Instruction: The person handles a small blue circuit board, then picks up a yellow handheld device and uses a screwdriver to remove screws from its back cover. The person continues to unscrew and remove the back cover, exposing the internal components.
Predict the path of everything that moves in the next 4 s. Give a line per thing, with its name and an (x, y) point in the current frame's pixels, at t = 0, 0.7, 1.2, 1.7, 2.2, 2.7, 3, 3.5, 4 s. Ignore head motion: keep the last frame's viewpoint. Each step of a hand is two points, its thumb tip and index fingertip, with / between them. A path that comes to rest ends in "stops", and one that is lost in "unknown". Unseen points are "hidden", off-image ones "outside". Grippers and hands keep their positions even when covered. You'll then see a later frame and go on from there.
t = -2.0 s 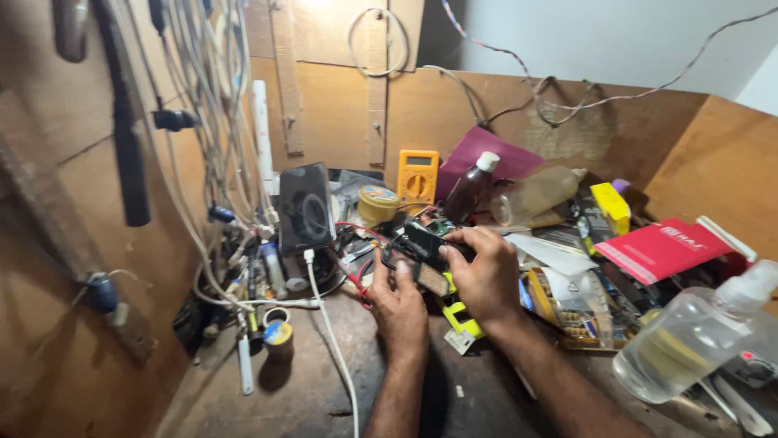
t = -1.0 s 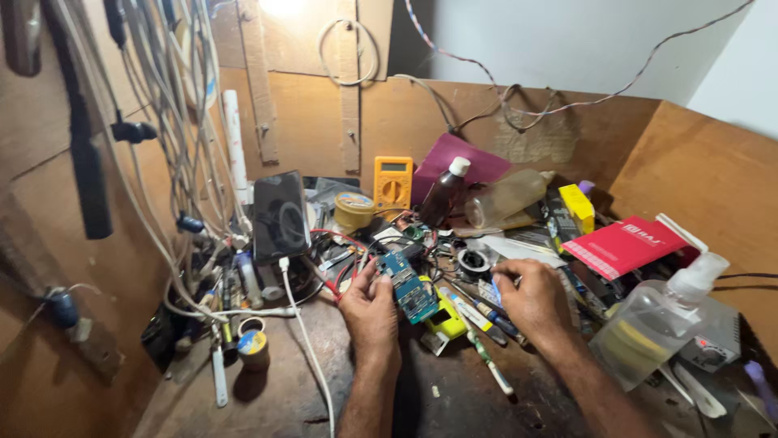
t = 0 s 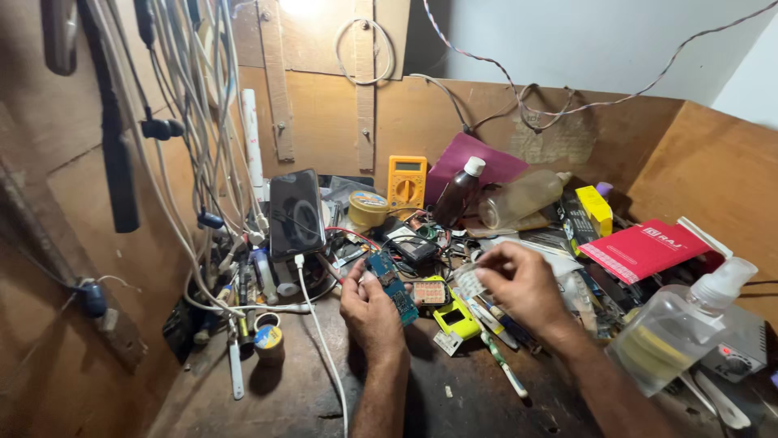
small blue circuit board: (393, 287) (378, 275) (408, 294) (406, 292) (395, 291) (396, 289) stops
white dotted keypad membrane: (468, 283) (434, 291) (432, 287) (420, 294) (404, 303) (413, 300) stops
left hand: (367, 276)/(368, 263) (380, 263)/(395, 260) (383, 257)/(409, 253) (400, 269)/(393, 250) (383, 266)/(376, 248) stops
right hand: (477, 274)/(479, 265) (435, 295)/(439, 272) (435, 289)/(439, 283) (439, 284)/(439, 263) (431, 323)/(411, 286) (412, 302)/(421, 294) (425, 294)/(429, 287) (428, 285)/(431, 280) (420, 295)/(427, 296)

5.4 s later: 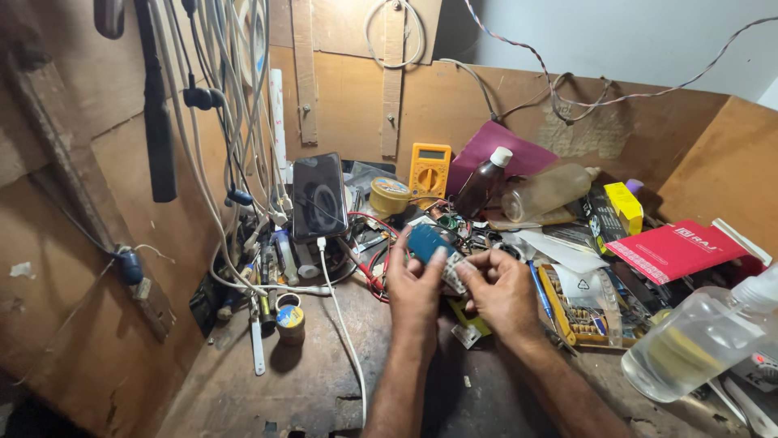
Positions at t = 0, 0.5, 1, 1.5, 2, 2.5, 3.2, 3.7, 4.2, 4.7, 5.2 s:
small blue circuit board: (438, 255) (443, 249) (442, 248) (440, 246) (449, 244) (450, 247) stops
left hand: (442, 254)/(415, 226) (449, 259)/(439, 261) (446, 257)/(443, 254) (444, 256)/(442, 251) (436, 250)/(448, 251) stops
right hand: (459, 265)/(462, 266) (463, 266)/(465, 263) (463, 260)/(464, 258) (463, 260)/(460, 257) (468, 260)/(466, 254) (470, 270)/(466, 260) (469, 270)/(480, 256) stops

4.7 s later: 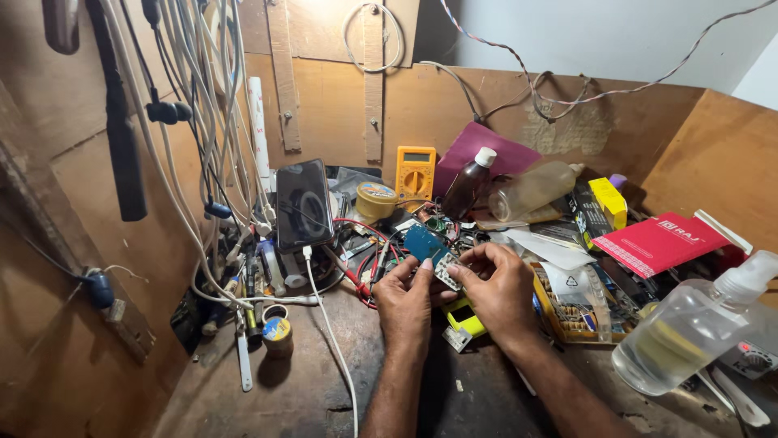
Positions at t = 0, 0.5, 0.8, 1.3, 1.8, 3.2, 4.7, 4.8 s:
left hand: (427, 260)/(436, 259) (428, 259)/(436, 255) (437, 259)/(439, 261) (438, 259)/(415, 237) (434, 264)/(434, 278) (445, 266)/(443, 271) stops
right hand: (452, 268)/(465, 263) (454, 265)/(466, 264) (456, 264)/(468, 262) (458, 258)/(460, 257) (449, 301)/(446, 280) (465, 268)/(466, 270) (457, 282)/(465, 265) (464, 273)/(463, 270)

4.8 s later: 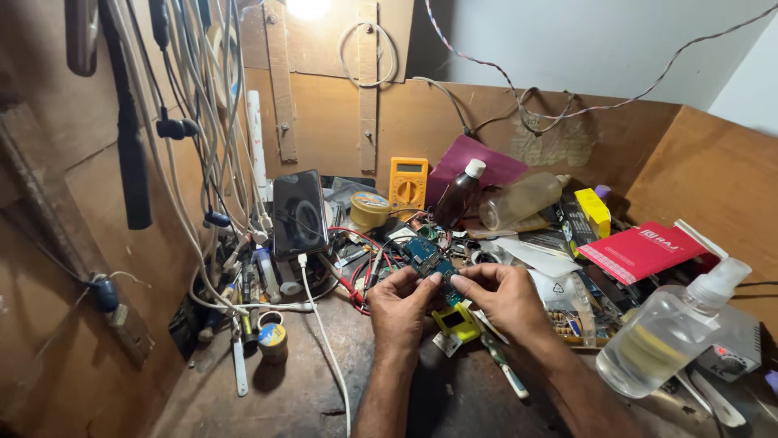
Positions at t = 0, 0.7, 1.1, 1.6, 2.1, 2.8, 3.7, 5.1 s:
small blue circuit board: (433, 268) (457, 273) (455, 279) (465, 271) (464, 273) (429, 288) (429, 287) (424, 293)
dark phone front housing with keypad: hidden (411, 292) (426, 287) (403, 269) (422, 287) (423, 297) stops
left hand: (436, 277)/(435, 278) (385, 287)/(371, 279) (428, 280)/(360, 260) (409, 283)/(362, 252) (428, 297)/(420, 278) (399, 277)/(401, 258) (418, 280)/(401, 257) (411, 275)/(401, 260)
right hand: (455, 281)/(455, 278) (481, 285)/(481, 285) (474, 292)/(473, 290) (483, 287)/(483, 287) (482, 284)/(482, 283) (452, 291)/(454, 288) (448, 294)/(452, 289) (448, 300)/(445, 298)

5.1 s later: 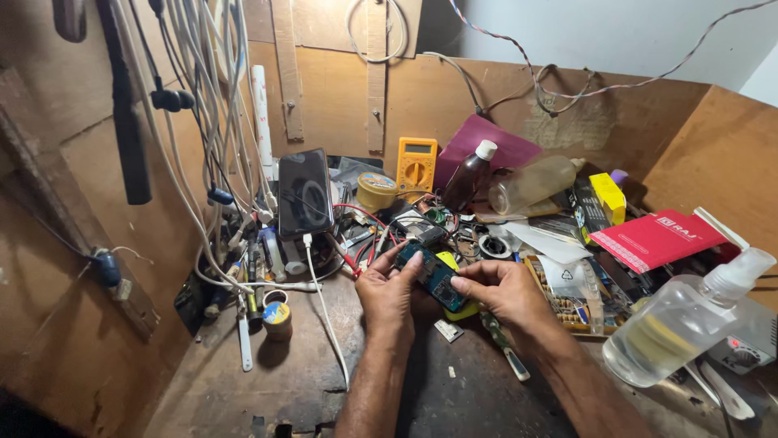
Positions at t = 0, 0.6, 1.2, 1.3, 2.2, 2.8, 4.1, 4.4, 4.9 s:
small blue circuit board: (432, 275) (427, 268) (411, 266) (410, 266) (418, 255) stops
dark phone front housing with keypad: (427, 280) (423, 273) (409, 271) (408, 270) (416, 261) stops
small silver metal shield plate: (449, 330) (449, 330) (445, 329) (445, 327) (462, 264) (449, 260) (439, 261) stops
right hand: (455, 283)/(453, 280) (440, 275)/(442, 272) (448, 332)/(464, 320) (443, 337)/(464, 323) (463, 264)/(460, 254) (449, 273)/(450, 249) (442, 277)/(443, 249) (447, 270)/(444, 251) (442, 281)/(443, 249)

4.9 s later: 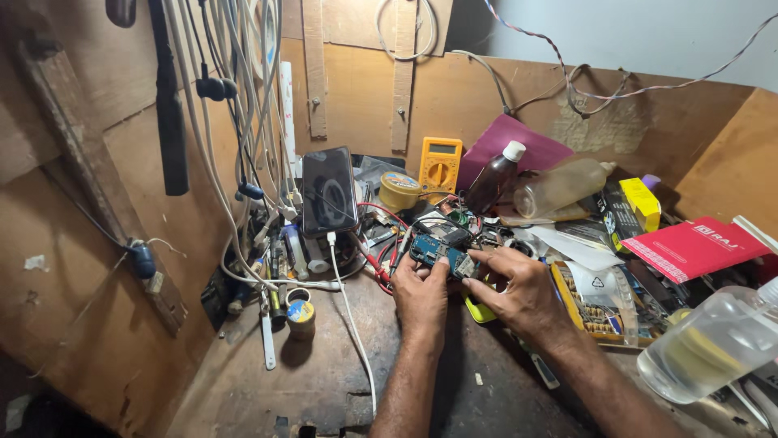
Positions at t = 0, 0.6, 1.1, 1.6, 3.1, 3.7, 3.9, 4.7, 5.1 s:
left hand: (444, 258)/(438, 252) (442, 257)/(437, 253) (440, 261)/(430, 253) (445, 263)/(425, 248) (440, 266)/(407, 236) stops
right hand: (468, 285)/(469, 252) (474, 269)/(471, 262) (484, 260)/(478, 250) (475, 281)/(479, 257) (463, 276)/(458, 255) stops

